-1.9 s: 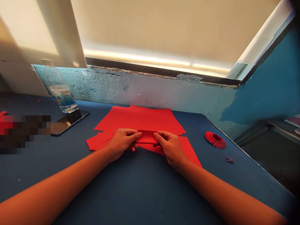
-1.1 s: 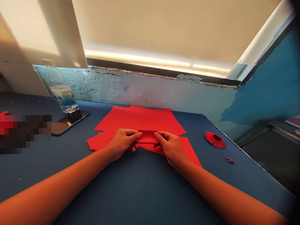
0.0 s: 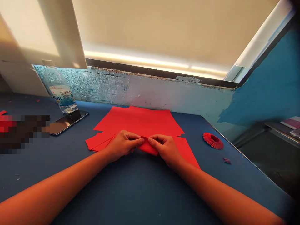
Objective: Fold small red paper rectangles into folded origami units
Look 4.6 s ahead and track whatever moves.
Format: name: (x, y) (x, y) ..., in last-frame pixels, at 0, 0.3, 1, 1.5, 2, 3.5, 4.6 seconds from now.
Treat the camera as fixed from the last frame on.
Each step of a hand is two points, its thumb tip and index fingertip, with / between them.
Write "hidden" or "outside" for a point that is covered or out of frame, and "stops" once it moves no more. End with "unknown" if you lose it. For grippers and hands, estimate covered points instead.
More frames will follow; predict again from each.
small red paper rectangle: (148, 146) (148, 139) (148, 140) (149, 140) (152, 138) (150, 141) (146, 131)
left hand: (144, 140)/(142, 147) (148, 142)/(146, 142) (147, 144)/(145, 149) (148, 143)/(145, 146) (143, 138)/(142, 145) (147, 143)/(141, 151) (143, 133)/(141, 143)
right hand: (150, 139)/(147, 143) (153, 135)/(149, 137) (155, 133)/(151, 136) (156, 134)/(152, 139) (158, 132)/(155, 136) (154, 134)/(152, 140) (151, 136)/(159, 127)

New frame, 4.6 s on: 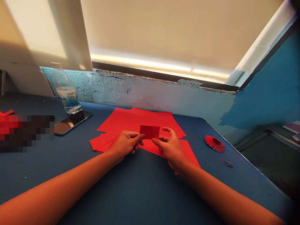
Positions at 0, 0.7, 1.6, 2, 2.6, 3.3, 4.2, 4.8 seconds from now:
small red paper rectangle: (150, 133) (149, 132) (148, 145) (145, 152) (149, 143) (149, 142) (149, 135) (151, 138)
left hand: (146, 135)/(144, 144) (146, 134)/(142, 143) (147, 136)/(148, 132) (149, 144)/(148, 147) (142, 135)/(138, 141) (146, 140)/(144, 141) (144, 136)/(147, 139) (150, 138)/(147, 145)
right hand: (155, 137)/(162, 129) (153, 140)/(162, 124) (153, 143)/(154, 132) (151, 143)/(155, 135) (163, 133)/(168, 131) (152, 142)/(157, 128) (153, 139)/(149, 141) (155, 138)/(151, 139)

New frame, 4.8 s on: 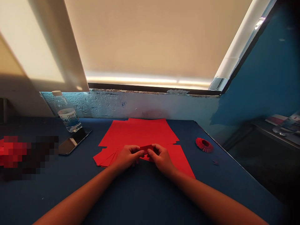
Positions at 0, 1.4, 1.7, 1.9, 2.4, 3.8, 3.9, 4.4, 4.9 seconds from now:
left hand: (145, 151)/(144, 156) (142, 147)/(143, 152) (142, 146)/(143, 150) (141, 146)/(141, 153) (145, 154)/(144, 158) (144, 158)/(148, 149) (144, 153)/(146, 150) (139, 144)/(138, 138) (144, 152)/(145, 145)
right hand: (149, 150)/(147, 151) (148, 149)/(147, 150) (150, 146)/(147, 147) (149, 152)/(147, 147) (148, 150)/(149, 149) (151, 146)/(153, 141) (152, 145)/(152, 142) (148, 151)/(152, 145) (146, 153)/(146, 145)

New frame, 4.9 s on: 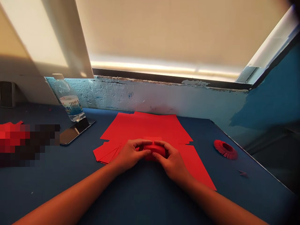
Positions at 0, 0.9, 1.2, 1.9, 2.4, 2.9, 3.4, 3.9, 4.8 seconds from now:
small red paper rectangle: (154, 151) (153, 153) (153, 157) (155, 158) (152, 149) (157, 151) (157, 152) (156, 153) (152, 149)
left hand: (152, 151)/(154, 143) (152, 148)/(154, 150) (154, 151)/(153, 153) (153, 151)/(153, 153) (147, 142)/(148, 141) (151, 156)/(155, 142) (151, 152)/(155, 143) (150, 146)/(153, 145) (151, 154)/(153, 140)
right hand: (155, 153)/(155, 143) (157, 150)/(155, 148) (156, 152)/(155, 156) (157, 150)/(156, 153) (160, 148)/(161, 141) (164, 144)/(165, 139) (163, 144)/(165, 140) (158, 148)/(161, 140) (157, 151)/(157, 139)

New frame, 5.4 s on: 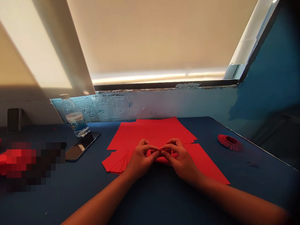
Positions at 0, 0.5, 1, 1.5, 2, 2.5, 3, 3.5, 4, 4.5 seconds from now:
small red paper rectangle: (160, 155) (161, 156) (166, 153) (160, 151) (160, 152) (157, 151) (160, 154) (162, 159) (169, 157) (161, 158)
left hand: (161, 152)/(161, 151) (159, 152)/(160, 156) (156, 147)/(157, 151) (155, 147)/(153, 138) (155, 145)/(158, 149) (152, 146)/(152, 141) (159, 151)/(160, 148) (160, 152)/(161, 156) (154, 146)/(152, 152) (157, 151)/(156, 155)
right hand: (164, 150)/(160, 151) (166, 151)/(165, 155) (172, 143)/(172, 148) (165, 149)/(166, 140) (166, 148)/(164, 143) (165, 153)/(166, 146) (164, 152)/(161, 149) (163, 153)/(162, 155) (169, 147)/(170, 152) (167, 148)/(167, 153)

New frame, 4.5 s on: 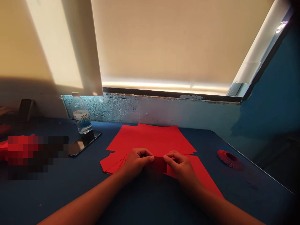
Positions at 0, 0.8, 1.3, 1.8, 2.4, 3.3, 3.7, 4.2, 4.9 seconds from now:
small red paper rectangle: (158, 165) (159, 159) (157, 158) (158, 162) (157, 155) (157, 159) (159, 162) (157, 167) (159, 164)
left hand: (155, 157)/(154, 161) (161, 166)/(160, 150) (155, 159)/(156, 157) (154, 157)/(152, 142) (152, 152)/(152, 150) (155, 157)/(156, 151) (156, 158)/(157, 156) (156, 162)/(157, 163) (153, 157)/(153, 161)
right hand: (165, 156)/(165, 161) (160, 160)/(160, 153) (165, 154)/(161, 152) (168, 152)/(166, 144) (166, 154)/(167, 144) (164, 155)/(159, 154) (162, 158)/(160, 158) (160, 162)/(159, 166) (162, 155)/(162, 159)

